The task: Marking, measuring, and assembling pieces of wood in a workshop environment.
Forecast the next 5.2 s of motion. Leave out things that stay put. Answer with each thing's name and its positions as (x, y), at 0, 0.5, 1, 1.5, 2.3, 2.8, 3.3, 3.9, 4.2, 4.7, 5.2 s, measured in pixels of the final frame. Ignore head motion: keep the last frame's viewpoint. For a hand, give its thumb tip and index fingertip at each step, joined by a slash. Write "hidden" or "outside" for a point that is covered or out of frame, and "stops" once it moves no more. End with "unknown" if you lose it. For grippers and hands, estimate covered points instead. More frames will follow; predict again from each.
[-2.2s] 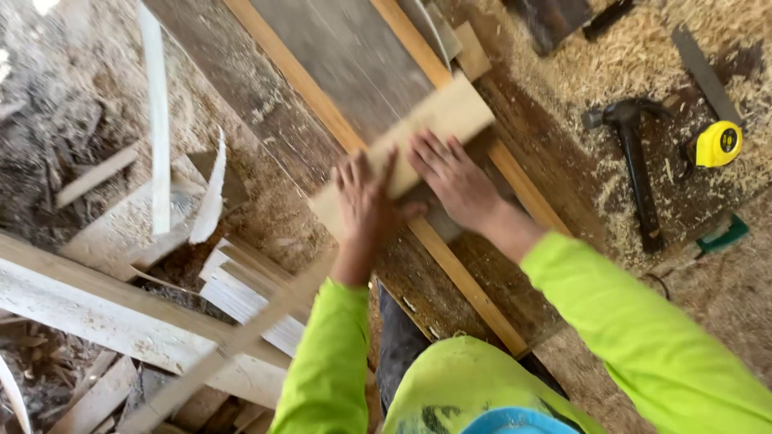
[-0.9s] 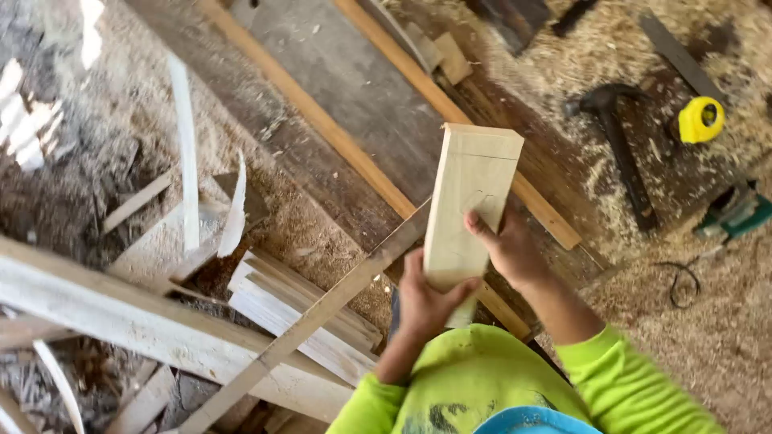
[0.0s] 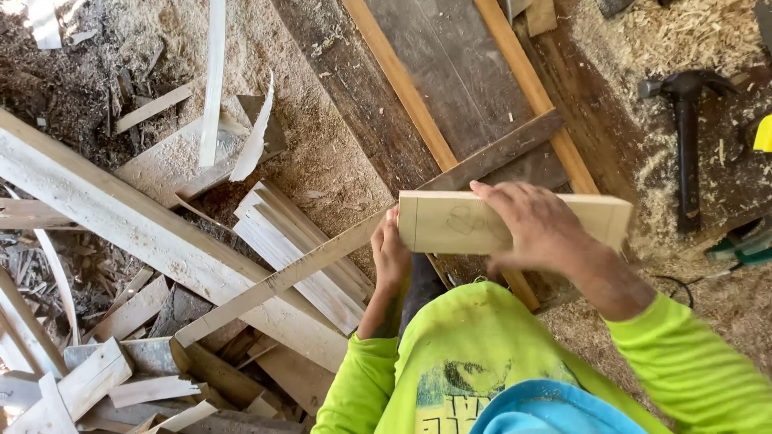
short pale wood block with pencil lines: (513, 222) (503, 213) (538, 281) (542, 363) (598, 344) (590, 327) (591, 326) (654, 341) (646, 281) (524, 335) (509, 420)
left hand: (391, 209)/(413, 203) (393, 221)/(413, 230) (415, 258)/(444, 260) (485, 338)/(483, 318) (517, 362)/(505, 336) (691, 276)/(677, 228) (695, 239)/(696, 198) (671, 264)/(619, 225) outside/(538, 432) outside outside
right hand: (484, 265)/(473, 185) (499, 255)/(468, 187) (537, 341)/(519, 274) (569, 422)/(564, 346) (627, 429)/(639, 405) (618, 364)/(609, 372) (624, 351)/(621, 373) (687, 372)/(710, 385) (662, 330)/(689, 315) (548, 375)/(535, 334) outside/(491, 410)

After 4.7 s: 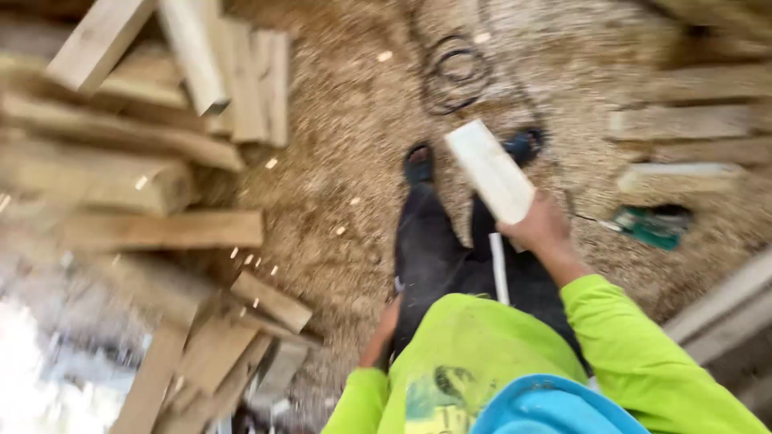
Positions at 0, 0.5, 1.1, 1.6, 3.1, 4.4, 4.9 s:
short pale wood block with pencil lines: (495, 177) (387, 197) (329, 284) (329, 284) hidden hidden hidden
pale wood block with pencil scribble: (679, 180) (679, 180) (679, 180) (679, 180) outside hidden hidden
thick wood block with pencilled numbers: (679, 123) (679, 123) (679, 123) (679, 123) outside outside outside
left hand: (406, 289)/(410, 290) (428, 286)/(431, 289) (355, 311)/(350, 312) (577, 238)/(597, 198) outside unknown
right hand: (504, 227)/(541, 194) (396, 234)/(416, 183) (569, 291)/(573, 297) (606, 274)/(591, 294) (552, 370)/(573, 366) unknown

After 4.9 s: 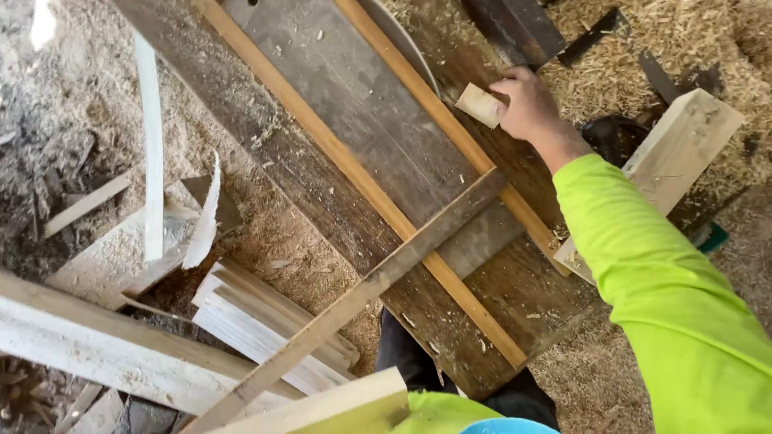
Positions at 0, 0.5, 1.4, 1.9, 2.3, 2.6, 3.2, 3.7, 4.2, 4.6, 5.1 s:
pale wood block with pencil scribble: hidden hidden (421, 405) (418, 224) (419, 223) (414, 227) (391, 232) (406, 228) (454, 296) (444, 280) (437, 286)
saw sled with long wooden fence: (338, 313) (338, 313) (338, 313) (338, 313) (338, 313) (338, 313) (309, 343) (322, 337) (329, 329) (329, 329) (303, 335)
small square wood offcut: (480, 105) (569, 132) hidden hidden hidden hidden hidden hidden hidden hidden hidden
right hand: (493, 113)/(495, 91) (429, 147)/(436, 127) (545, 327)/(502, 294) (498, 174)/(499, 169) (489, 174)/(490, 168) (489, 178)/(489, 172) (432, 282)/(409, 226) (446, 261)/(428, 217) (488, 296)/(473, 263) (475, 279)/(440, 240) (475, 277)/(442, 244)

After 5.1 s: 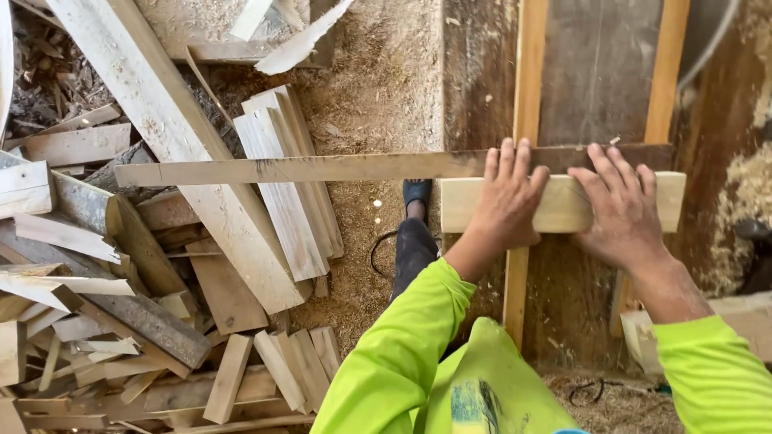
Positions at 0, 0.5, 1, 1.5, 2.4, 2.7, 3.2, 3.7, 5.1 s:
pale wood block with pencil scribble: (562, 203) (554, 184) (558, 148) (578, 158) (570, 88) (571, 77) (578, 33) (578, 17) (649, 234)
saw sled with long wooden fence: (393, 168) (395, 156) (416, 133) (394, 135) (396, 71) (396, 62) (406, 14) (397, 2) (403, 204)
left hand: (528, 229)/(537, 171) (532, 221)/(545, 154) (534, 186)/(552, 120) (546, 195)/(567, 126) (546, 133)/(563, 57) (543, 120)/(563, 42) (549, 83)/outside (555, 66)/outside (500, 197)/(475, 169)
right hand: (573, 223)/(575, 172) (575, 193)/(573, 151) (570, 156)/(574, 115) (585, 185)/(590, 123) (579, 119)/(594, 49) (578, 108)/(594, 33) (590, 73)/outside (593, 56)/outside (688, 241)/(652, 201)

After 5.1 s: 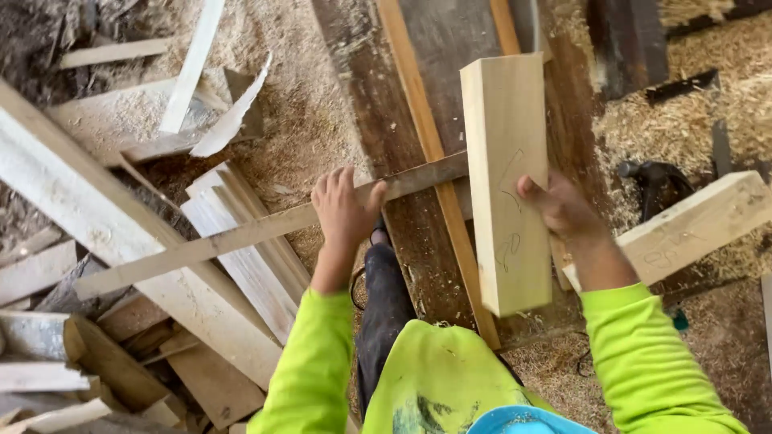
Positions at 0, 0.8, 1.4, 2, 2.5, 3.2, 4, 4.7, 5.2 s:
pale wood block with pencil scribble: (508, 183) (479, 146) (472, 152) (459, 141) (450, 112) (435, 52) (429, 19) (488, 126) (374, 342)
saw sled with long wooden fence: (308, 217) (321, 239) (321, 239) (316, 226) (314, 195) (294, 132) (301, 99) (370, 234) (370, 234)
left hand: (390, 188)/(364, 172) (396, 165)/(385, 147) (387, 168)/(382, 154) (437, 198)/(416, 129) (430, 172)/(440, 99) (414, 122)/(429, 30) (410, 96)/(423, 1) (467, 181)/(432, 130) (405, 382)/(365, 385)
right hand: (527, 177)/(507, 159) (461, 158)/(448, 136) (458, 180)/(448, 130) (452, 184)/(443, 124) (463, 143)/(443, 94) (446, 108)/(432, 27) (442, 81)/outside (627, 178)/(725, 175) unknown

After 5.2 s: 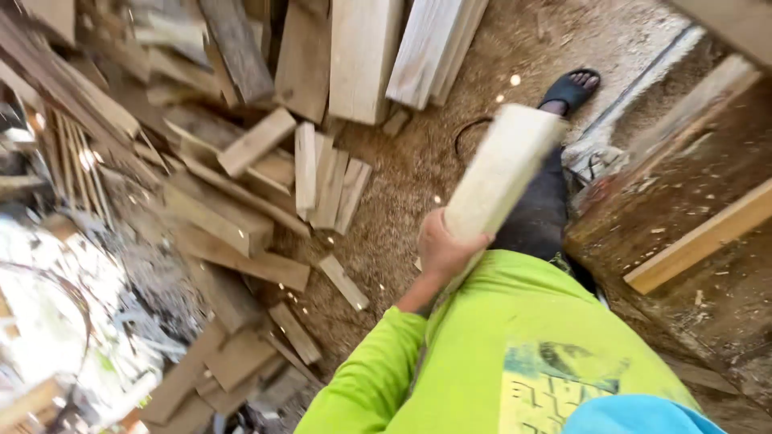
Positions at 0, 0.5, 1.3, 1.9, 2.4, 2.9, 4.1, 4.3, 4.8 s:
pale wood block with pencil scribble: (497, 187) (376, 284) hidden hidden hidden hidden hidden hidden hidden
thick wood block with pencilled numbers: hidden hidden (695, 294) (713, 237) (768, 233) (707, 252) (765, 247) (706, 212) (746, 158)
saw sled with long wooden fence: (637, 86) (637, 86) (637, 86) (637, 86) (637, 86) (637, 86) (672, 67) (623, 41) (666, 11)
left hand: (492, 236)/(455, 210) (390, 320)/(364, 305) (707, 202)/(676, 200) (641, 171)/(634, 174) outside (682, 258)/(656, 219) (756, 225)/outside (722, 215)/outside (759, 186)/outside

